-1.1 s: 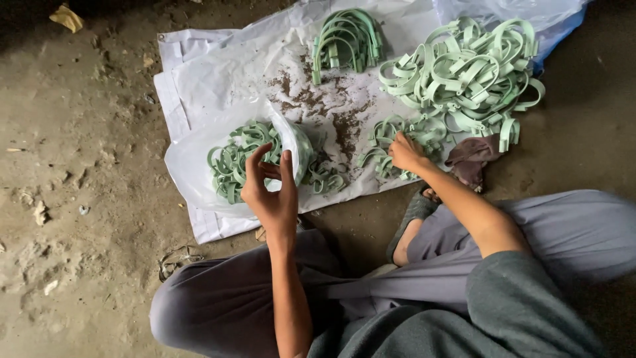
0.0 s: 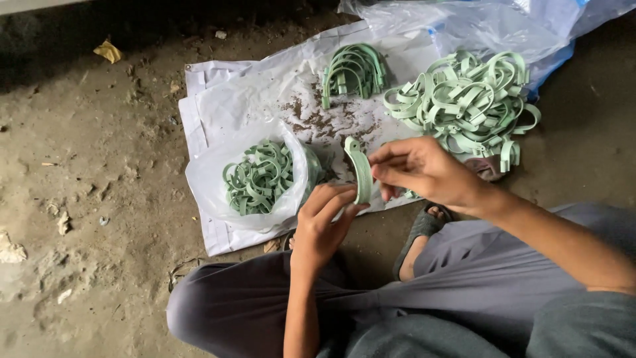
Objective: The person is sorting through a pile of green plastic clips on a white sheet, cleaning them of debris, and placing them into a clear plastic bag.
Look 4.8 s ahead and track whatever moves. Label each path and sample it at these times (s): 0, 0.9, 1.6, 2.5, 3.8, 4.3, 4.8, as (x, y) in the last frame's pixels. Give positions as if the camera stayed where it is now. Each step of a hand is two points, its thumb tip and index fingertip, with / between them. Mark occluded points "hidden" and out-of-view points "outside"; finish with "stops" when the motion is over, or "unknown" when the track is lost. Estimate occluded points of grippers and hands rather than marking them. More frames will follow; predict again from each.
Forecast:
curved green plastic clip: (361, 171) (332, 166) (388, 125) hidden hidden hidden hidden
curved green plastic clip: hidden hidden hidden hidden (373, 152) (366, 173) (350, 170)
left hand: (363, 202)/(359, 199) (330, 196)/(296, 179) (361, 220)/(348, 204) (353, 215)/(332, 204) (372, 194)/(363, 180) (363, 214)/(363, 198) (318, 185)/(342, 180)
right hand: (373, 175)/(365, 176) (333, 155)/(330, 150) (385, 128)/(380, 128) (375, 178)/(375, 169) (368, 158)/(366, 135) (374, 148)/(358, 138) (378, 184)/(373, 169)

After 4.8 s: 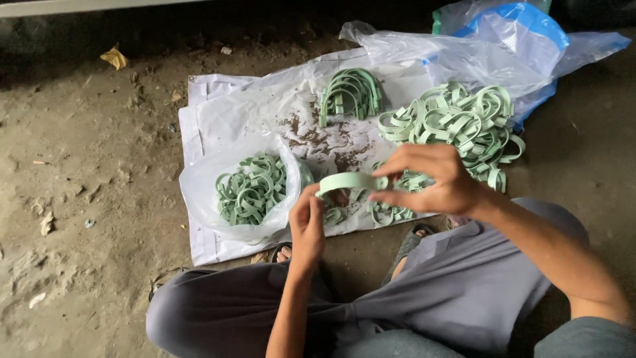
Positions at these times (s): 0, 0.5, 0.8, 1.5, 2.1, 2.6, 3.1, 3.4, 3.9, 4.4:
curved green plastic clip: (350, 181) (338, 197) (339, 202) (247, 200) hidden hidden hidden hidden hidden hidden
curved green plastic clip: hidden hidden hidden hidden hidden (362, 175) (379, 185) (366, 172) (320, 179) (335, 177)
left hand: (319, 194)/(341, 191) (315, 169)/(337, 178) (309, 178)/(331, 180) (254, 190)/(243, 197) (319, 179)/(309, 173) (373, 204)/(361, 187) (391, 222)/(381, 207) (374, 201)/(373, 187) (295, 161)/(313, 166) (313, 162)/(331, 152)
right hand: (376, 195)/(372, 181) (346, 231)/(357, 211) (349, 234)/(357, 215) (407, 142)/(407, 132) (379, 227)/(381, 224) (364, 168)/(367, 173) (386, 165)/(364, 153) (363, 152)/(348, 146) (324, 208)/(331, 188) (329, 205)/(323, 200)

